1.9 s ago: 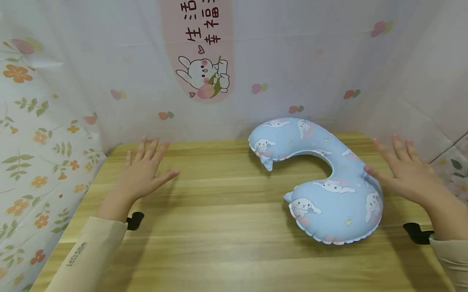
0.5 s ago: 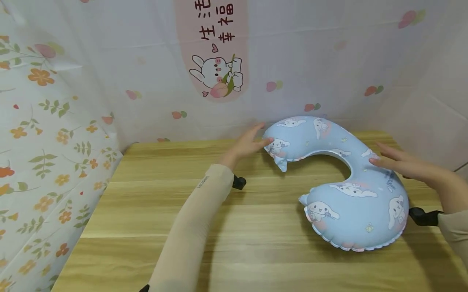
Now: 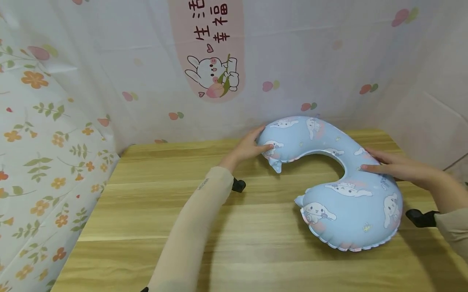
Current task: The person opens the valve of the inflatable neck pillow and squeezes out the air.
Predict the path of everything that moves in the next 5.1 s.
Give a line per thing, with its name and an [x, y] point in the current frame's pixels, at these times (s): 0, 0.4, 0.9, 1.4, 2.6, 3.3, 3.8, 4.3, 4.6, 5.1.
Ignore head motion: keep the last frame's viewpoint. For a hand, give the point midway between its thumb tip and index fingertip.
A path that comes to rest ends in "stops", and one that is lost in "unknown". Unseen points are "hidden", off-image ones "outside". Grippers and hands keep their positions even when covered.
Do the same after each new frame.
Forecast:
light blue inflatable neck pillow: [347, 151] [334, 154] [321, 157] [305, 160] [298, 156] [299, 156] [290, 153] [287, 152] [289, 152] [292, 151]
left hand: [272, 135] [261, 141] [246, 154] [232, 167] [215, 151] [235, 149] [226, 160] [228, 174] [232, 181] [236, 182]
right hand: [365, 157] [351, 161] [340, 164] [320, 163] [327, 150] [347, 189] [346, 177] [351, 164] [349, 161] [350, 156]

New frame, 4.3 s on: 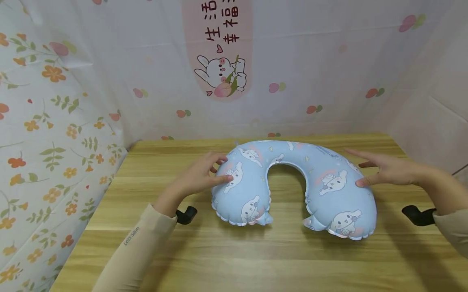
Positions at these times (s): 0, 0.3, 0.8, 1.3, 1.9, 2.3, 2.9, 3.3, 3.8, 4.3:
light blue inflatable neck pillow: [291, 152] [293, 152] [297, 151] [296, 151] [297, 155] [307, 153] [300, 151] stops
left hand: [233, 171] [236, 178] [241, 179] [241, 182] [234, 174] [228, 147] [234, 150] [233, 152] [231, 156] [231, 158]
right hand: [354, 166] [352, 163] [353, 158] [353, 157] [326, 151] [268, 147] [249, 159] [247, 159] [242, 163] [241, 162]

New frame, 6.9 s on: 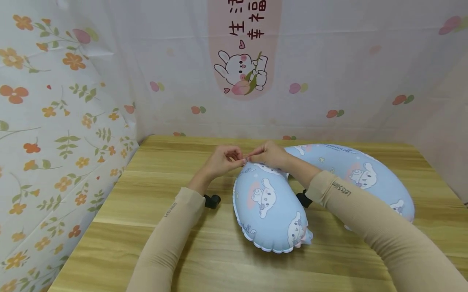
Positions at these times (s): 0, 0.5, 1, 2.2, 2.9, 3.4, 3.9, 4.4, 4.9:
left hand: [247, 163] [245, 163] [251, 161] [253, 166] [263, 172] [261, 178] [261, 180] stops
right hand: [250, 159] [251, 160] [256, 162] [256, 168] [268, 172] [264, 177] unknown

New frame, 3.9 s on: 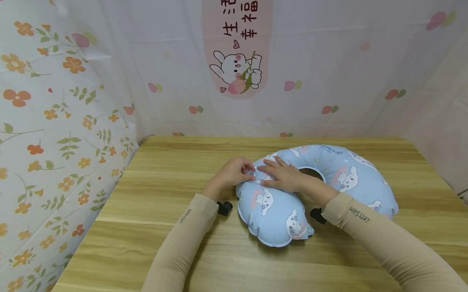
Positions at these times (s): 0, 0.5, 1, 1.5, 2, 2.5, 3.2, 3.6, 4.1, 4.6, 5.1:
left hand: [258, 176] [257, 178] [256, 179] [256, 179] [256, 180] [256, 178] [254, 184] [253, 185] [253, 184] [250, 191] [261, 197]

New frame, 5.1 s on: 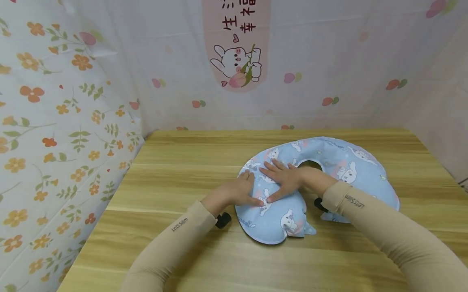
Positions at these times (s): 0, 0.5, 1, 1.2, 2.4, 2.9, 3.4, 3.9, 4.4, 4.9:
left hand: [261, 188] [259, 188] [258, 188] [258, 188] [259, 174] stops

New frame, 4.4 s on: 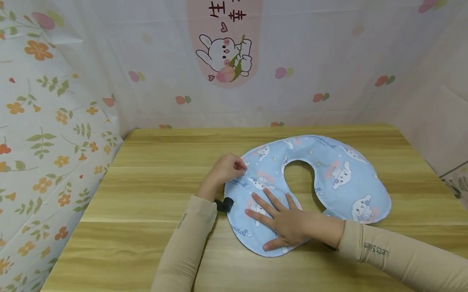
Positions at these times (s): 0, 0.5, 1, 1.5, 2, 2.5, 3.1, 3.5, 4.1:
right hand: [255, 229] [275, 218] [278, 217] [332, 171] [334, 178] [331, 182] [327, 185] [328, 185] [325, 163]

